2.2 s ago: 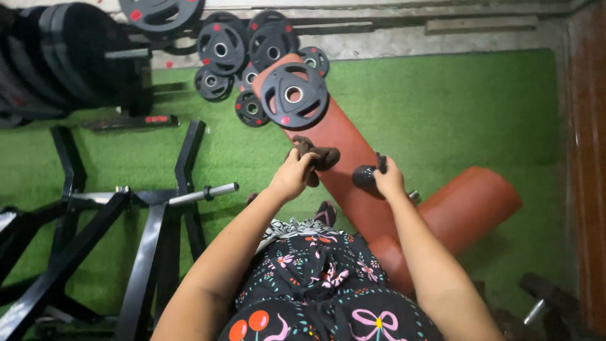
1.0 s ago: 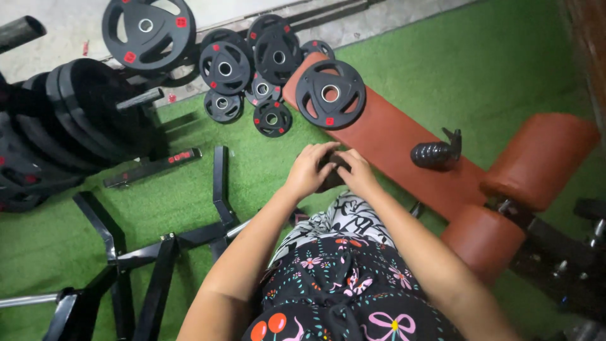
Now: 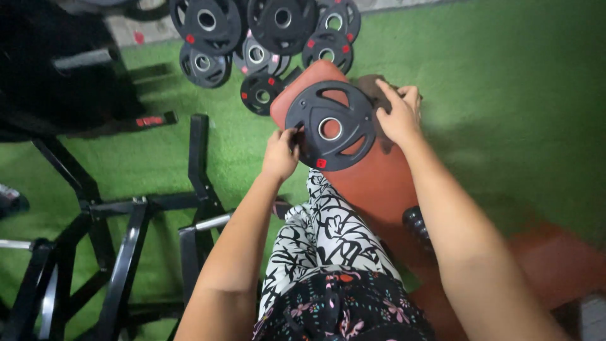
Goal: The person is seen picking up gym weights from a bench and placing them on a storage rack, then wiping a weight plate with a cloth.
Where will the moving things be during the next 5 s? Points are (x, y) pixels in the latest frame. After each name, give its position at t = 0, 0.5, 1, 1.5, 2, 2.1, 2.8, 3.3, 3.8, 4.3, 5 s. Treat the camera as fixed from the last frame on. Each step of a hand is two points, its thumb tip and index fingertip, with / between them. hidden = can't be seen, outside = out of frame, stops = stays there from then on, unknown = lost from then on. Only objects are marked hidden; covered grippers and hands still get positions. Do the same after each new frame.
black weight plate with red labels: (329, 127) (330, 124) (326, 128) (328, 145) (325, 175) (321, 163) (323, 130) (316, 137) (340, 151) stops
brown cloth: (379, 99) (366, 110) (366, 110) (366, 110) (366, 110) (366, 110) (366, 110) (351, 122) (286, 144) (292, 157) (305, 153)
left hand: (296, 146)/(294, 130) (321, 96)/(323, 78) (322, 91)/(325, 82) (324, 131)/(330, 115) (310, 175)/(313, 162) (309, 165)/(313, 150) (316, 168)/(317, 159) (307, 156)/(301, 155) (265, 173)/(281, 175) (264, 248)/(262, 227) (224, 235)/(236, 216)
right hand: (381, 111)/(383, 79) (351, 109)/(367, 99) (340, 106)/(354, 98) (343, 139)/(349, 124) (329, 186)/(329, 167) (331, 176)/(332, 159) (333, 172)/(326, 165) (331, 150)/(333, 138) (294, 211)/(288, 200) (272, 217)/(269, 198) (342, 227)/(320, 206)

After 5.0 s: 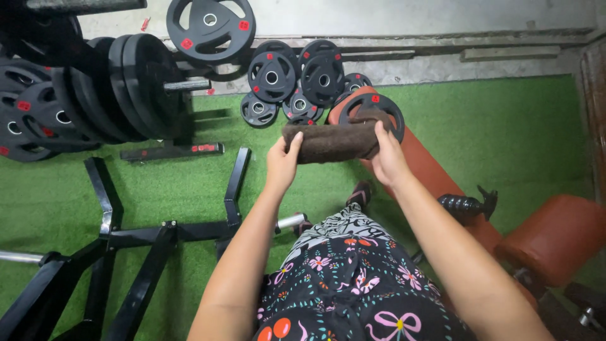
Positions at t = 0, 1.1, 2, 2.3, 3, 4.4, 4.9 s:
brown cloth: (333, 142) (333, 151) (321, 150) (319, 148) (330, 157) (379, 154) (331, 159)
left hand: (300, 136)/(304, 133) (293, 138)/(299, 132) (260, 137)/(266, 128) (258, 142)/(267, 126) (316, 141)/(302, 148) (310, 157)/(303, 149) (318, 155)/(314, 148)
right hand: (382, 122)/(365, 118) (364, 150)/(353, 145) (365, 147)/(362, 134) (370, 145)/(362, 132) (356, 142)/(356, 139) (376, 126)/(389, 114) (328, 139)/(332, 121)

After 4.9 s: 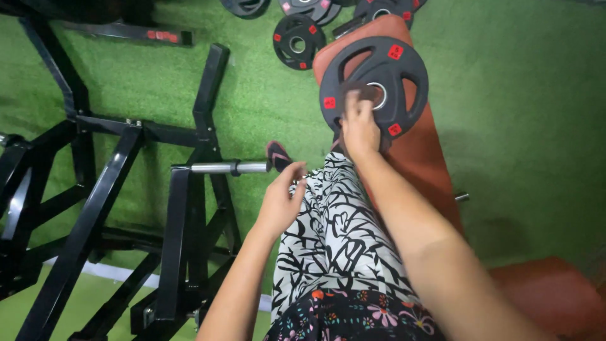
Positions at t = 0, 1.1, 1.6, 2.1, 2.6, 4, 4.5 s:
brown cloth: (360, 106) (371, 94) (388, 88) (396, 141) (394, 100) (343, 119) (375, 61)
left hand: (304, 184)/(302, 166) (328, 181)/(331, 165) (329, 182)/(332, 168) (334, 185)/(337, 171) (334, 192)/(340, 178) (282, 192)/(287, 179) (303, 176)/(307, 162)
right hand: (345, 120)/(358, 93) (369, 107)/(356, 84) (388, 85)/(373, 64) (402, 143)/(382, 129) (377, 114)/(379, 78) (333, 133)/(310, 124) (363, 70)/(350, 60)

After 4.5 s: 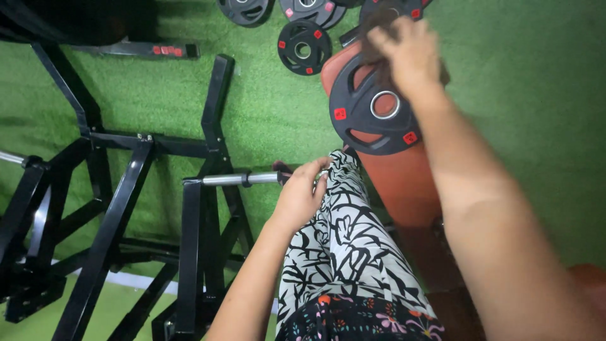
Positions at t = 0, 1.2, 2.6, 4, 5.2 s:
brown cloth: (393, 45) (427, 113) (366, 152) (304, 165) (435, 211)
left hand: (326, 177)/(329, 162) (320, 199)/(327, 184) (333, 183)/(339, 163) (278, 231)/(257, 200) outside/(340, 330)
right hand: (380, 57)/(365, 48) (416, 129)/(446, 103) (372, 169)/(376, 135) (301, 228)/(289, 190) (465, 294)/(504, 272)

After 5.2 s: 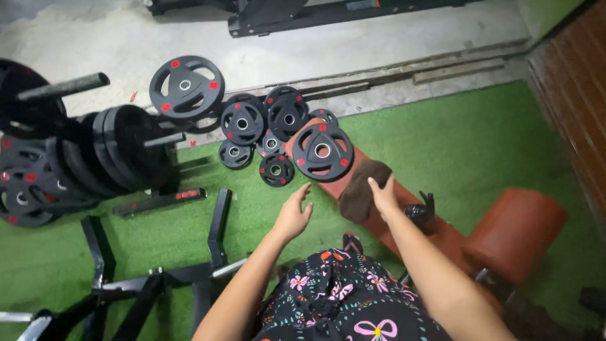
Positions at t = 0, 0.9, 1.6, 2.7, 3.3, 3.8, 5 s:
black weight plate with red labels: (323, 151) (323, 151) (317, 155) (310, 168) (308, 174) (309, 178) (232, 207)
brown cloth: (364, 189) (349, 189) (349, 189) (349, 189) (349, 189) (349, 189) hidden
left hand: (311, 204)/(307, 182) (275, 200)/(242, 170) (244, 179)/(216, 155) (286, 139)/(281, 129) (288, 140)/(281, 133) (285, 152)/(284, 147) (186, 234)/(179, 224)
right hand: (371, 177)/(386, 168) (290, 198)/(291, 176) (314, 168)/(321, 159) (327, 138)/(333, 129) (325, 145)/(330, 136) (321, 148)/(319, 143) (225, 189)/(214, 183)

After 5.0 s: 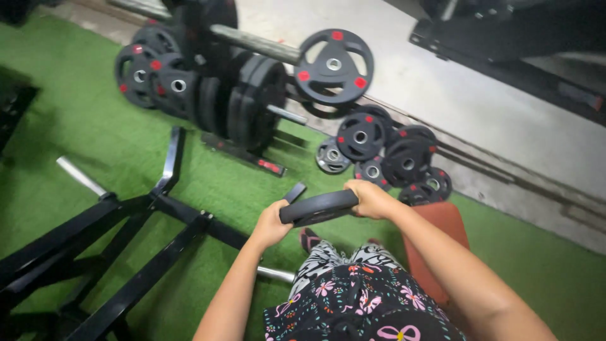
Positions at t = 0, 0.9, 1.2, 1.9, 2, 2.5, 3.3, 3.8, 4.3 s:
black weight plate with red labels: (319, 207) (329, 186) (346, 156) (331, 129) (330, 132) (308, 130) stops
left hand: (290, 224)/(289, 211) (322, 205)/(299, 207) (340, 171)/(317, 177) (322, 129)/(310, 146) (320, 129)/(310, 146) (307, 134)/(285, 142) (312, 137)/(293, 149) (315, 138)/(294, 148) (300, 151)/(274, 158)
right hand: (352, 208)/(346, 197) (366, 179)/(351, 165) (376, 142)/(364, 130) (346, 103)/(331, 94) (345, 106)/(334, 102) (331, 113)/(322, 98) (331, 109)/(317, 95) (334, 109)/(320, 94) (344, 99)/(335, 93)

